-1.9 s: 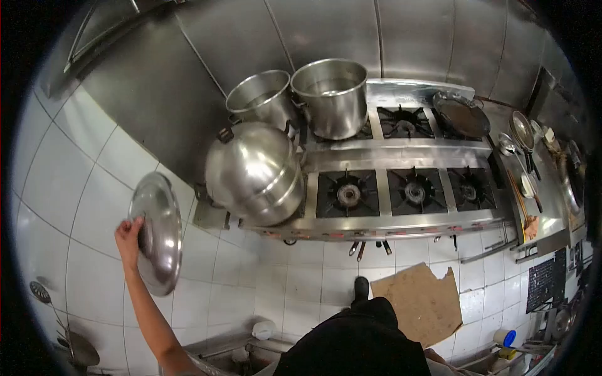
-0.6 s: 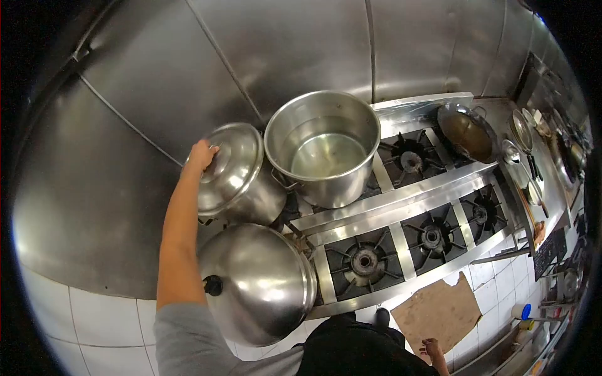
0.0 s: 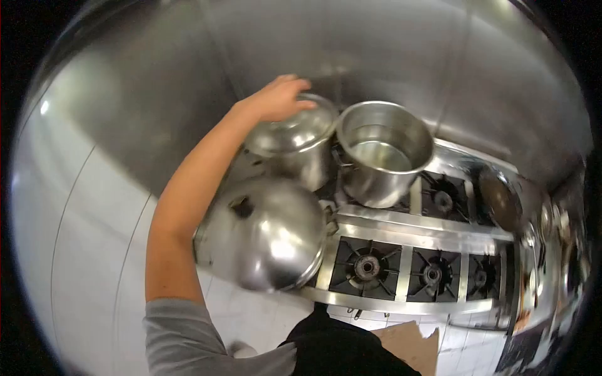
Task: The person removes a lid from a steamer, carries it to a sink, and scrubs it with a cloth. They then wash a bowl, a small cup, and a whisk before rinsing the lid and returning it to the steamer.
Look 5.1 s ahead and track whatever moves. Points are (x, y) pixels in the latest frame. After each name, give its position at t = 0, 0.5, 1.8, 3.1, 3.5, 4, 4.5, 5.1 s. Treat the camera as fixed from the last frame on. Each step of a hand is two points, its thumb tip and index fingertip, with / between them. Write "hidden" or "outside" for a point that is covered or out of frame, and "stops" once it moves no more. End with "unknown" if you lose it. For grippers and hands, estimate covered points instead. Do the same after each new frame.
left hand: (310, 108)/(304, 88) (230, 356)/(227, 347) outside outside outside outside outside unknown
right hand: (390, 356)/(390, 355) (424, 277)/(420, 281) (419, 151)/(419, 161) outside outside outside outside outside

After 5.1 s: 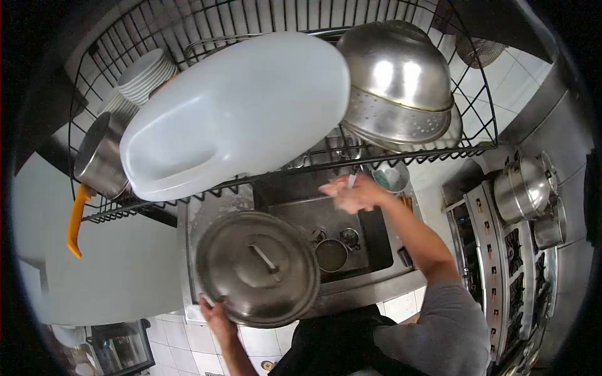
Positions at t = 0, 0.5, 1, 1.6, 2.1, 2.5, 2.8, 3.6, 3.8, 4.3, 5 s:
large steel pot lid: (258, 268) (225, 267) (238, 269) (229, 270) (228, 267) (232, 266) (232, 265) (228, 264) (233, 265) (231, 266) (237, 261)
pink cloth: (346, 199) (385, 170) (257, 280) (224, 237) (225, 240) (214, 234) (222, 234) (245, 227) (254, 228) (201, 271) (215, 237)
left hand: (221, 297)/(211, 288) (199, 302)/(191, 292) (201, 289)/(197, 292) (227, 266)/(223, 270) (231, 267)/(223, 268) (233, 267)/(219, 258) (234, 265)/(220, 257) (235, 265)/(221, 256) (238, 264)/(224, 254) (235, 262)/(224, 254) (241, 257)/(229, 248)
right hand: (335, 195)/(333, 188) (380, 171)/(377, 169) (263, 289)/(252, 284) (226, 240)/(219, 237) (229, 238)/(222, 232) (213, 235)/(206, 233) (221, 241)/(214, 238) (241, 230)/(233, 225) (244, 228)/(237, 222) (204, 274)/(199, 269) (208, 240)/(206, 238)

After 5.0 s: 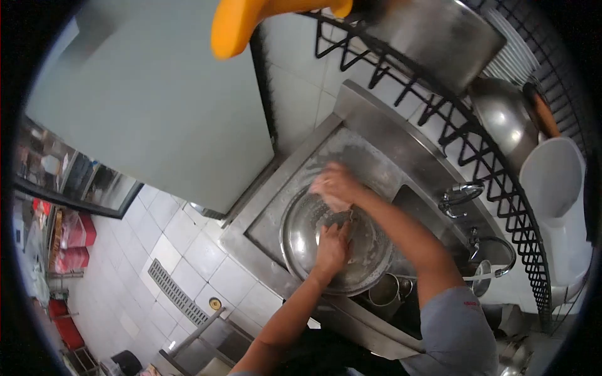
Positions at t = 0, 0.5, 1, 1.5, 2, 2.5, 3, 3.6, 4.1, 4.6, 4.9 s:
large steel pot lid: (336, 237) (329, 225) (342, 223) (337, 222) (338, 223) (340, 223) (335, 226) (338, 224) (339, 225) (338, 220) (339, 219)
pink cloth: (330, 193) (368, 235) (350, 182) (376, 231) (374, 244) (318, 181) (364, 257) (365, 201) (375, 238) (372, 201) (366, 189)
left hand: (349, 242)/(347, 223) (335, 220)/(340, 210) (352, 224)/(353, 220) (347, 221)/(349, 213) (347, 222)/(348, 215) (350, 228)/(356, 217) (331, 210)/(328, 203) (343, 225)/(339, 211) (344, 225)/(343, 211) (339, 217)/(343, 211) (338, 215)/(347, 202)
right hand: (323, 189)/(322, 185) (371, 227)/(375, 220) (353, 176)/(353, 168) (373, 224)/(379, 213) (378, 232)/(381, 222) (319, 175)/(316, 166) (367, 250)/(374, 242) (359, 196)/(357, 187) (372, 232)/(376, 221) (367, 190)/(368, 184) (364, 184)/(365, 180)

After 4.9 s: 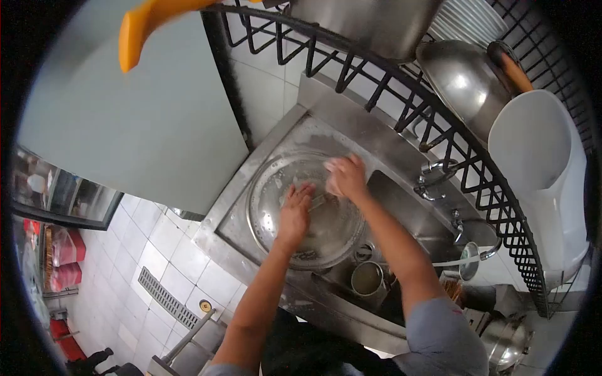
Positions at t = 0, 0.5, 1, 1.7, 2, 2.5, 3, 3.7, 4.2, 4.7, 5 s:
large steel pot lid: (307, 210) (309, 210) (309, 210) (307, 208) (307, 208) (317, 192) (321, 187) stops
pink cloth: (335, 178) (344, 183) (341, 232) (329, 234) (329, 222) (316, 232) (342, 199) (338, 215) (342, 189) (350, 179) (348, 206)
left hand: (305, 206)/(313, 192) (310, 207)/(316, 200) (306, 207)/(313, 193) (312, 206)/(316, 192) (312, 204)/(315, 193) (314, 201)/(316, 194) (319, 195)/(320, 190) (324, 197)/(319, 188) stops
right hand: (332, 173)/(333, 168) (339, 175)/(340, 168) (347, 221)/(350, 212) (331, 220)/(333, 215) (326, 220)/(329, 214) (318, 222)/(319, 217) (339, 191)/(345, 185) (340, 203)/(341, 198) (340, 182)/(347, 172) (346, 169)/(349, 160) (345, 202)/(349, 195)

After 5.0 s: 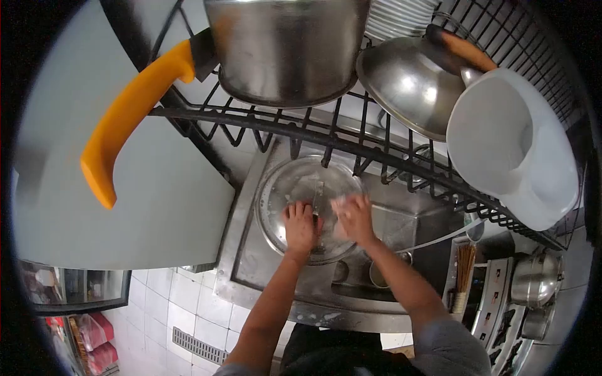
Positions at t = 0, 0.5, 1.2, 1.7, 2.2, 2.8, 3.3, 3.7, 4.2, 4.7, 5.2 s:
large steel pot lid: (313, 208) (315, 221) (310, 237) (308, 238) (305, 241) (309, 245) (307, 239) (303, 238) (301, 241) stops
pink cloth: (342, 216) (350, 207) (318, 202) (313, 199) (301, 197) (308, 200) (339, 254) (310, 220) (291, 210) (281, 206) (291, 197)
left hand: (321, 217)/(312, 207) (312, 222)/(313, 210) (308, 236)/(310, 225) (310, 238)/(311, 230) (310, 240)/(309, 235) (312, 241)/(315, 233) (298, 228)/(295, 217) (294, 232)/(294, 221) (295, 231)/(293, 222) (293, 230)/(292, 225) (295, 233)/(292, 228)
right hand: (338, 213)/(340, 205) (348, 211)/(350, 202) (320, 209)/(318, 203) (318, 197)/(318, 195) (304, 192)/(305, 190) (310, 195)/(308, 188) (340, 251)/(341, 244) (311, 227)/(308, 219) (301, 218)/(294, 203) (289, 213)/(280, 197) (297, 200)/(290, 186)

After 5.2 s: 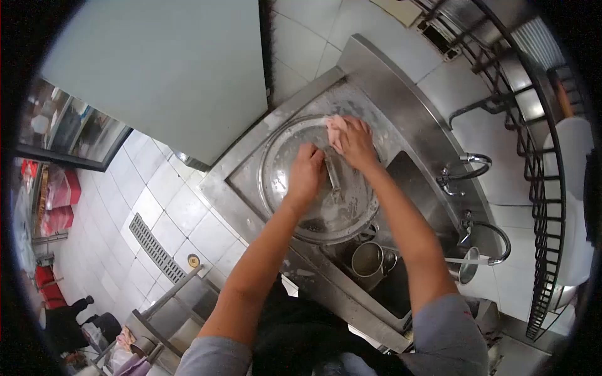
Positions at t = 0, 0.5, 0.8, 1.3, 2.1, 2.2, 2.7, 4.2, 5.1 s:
large steel pot lid: (321, 179) (320, 178) (322, 178) (322, 177) (323, 177) (323, 177) (333, 181) (328, 182) (326, 180)
pink cloth: (336, 132) (351, 166) (351, 191) (349, 179) (332, 131) (320, 129) (337, 219) (327, 131) (342, 138)
left hand: (321, 167)/(322, 160) (321, 164)/(321, 159) (321, 163)/(321, 159) (322, 165)/(325, 157) (322, 166)/(324, 159) (324, 165)/(326, 158) (332, 167)/(326, 163) (328, 183)/(335, 172) (327, 182)/(334, 169)
right hand: (340, 137)/(340, 122) (348, 161)/(356, 155) (352, 178)/(359, 171) (346, 172)/(355, 160) (329, 131)/(330, 118) (327, 133)/(328, 119) (336, 220)/(342, 211) (332, 134)/(332, 124) (335, 146)/(335, 137)

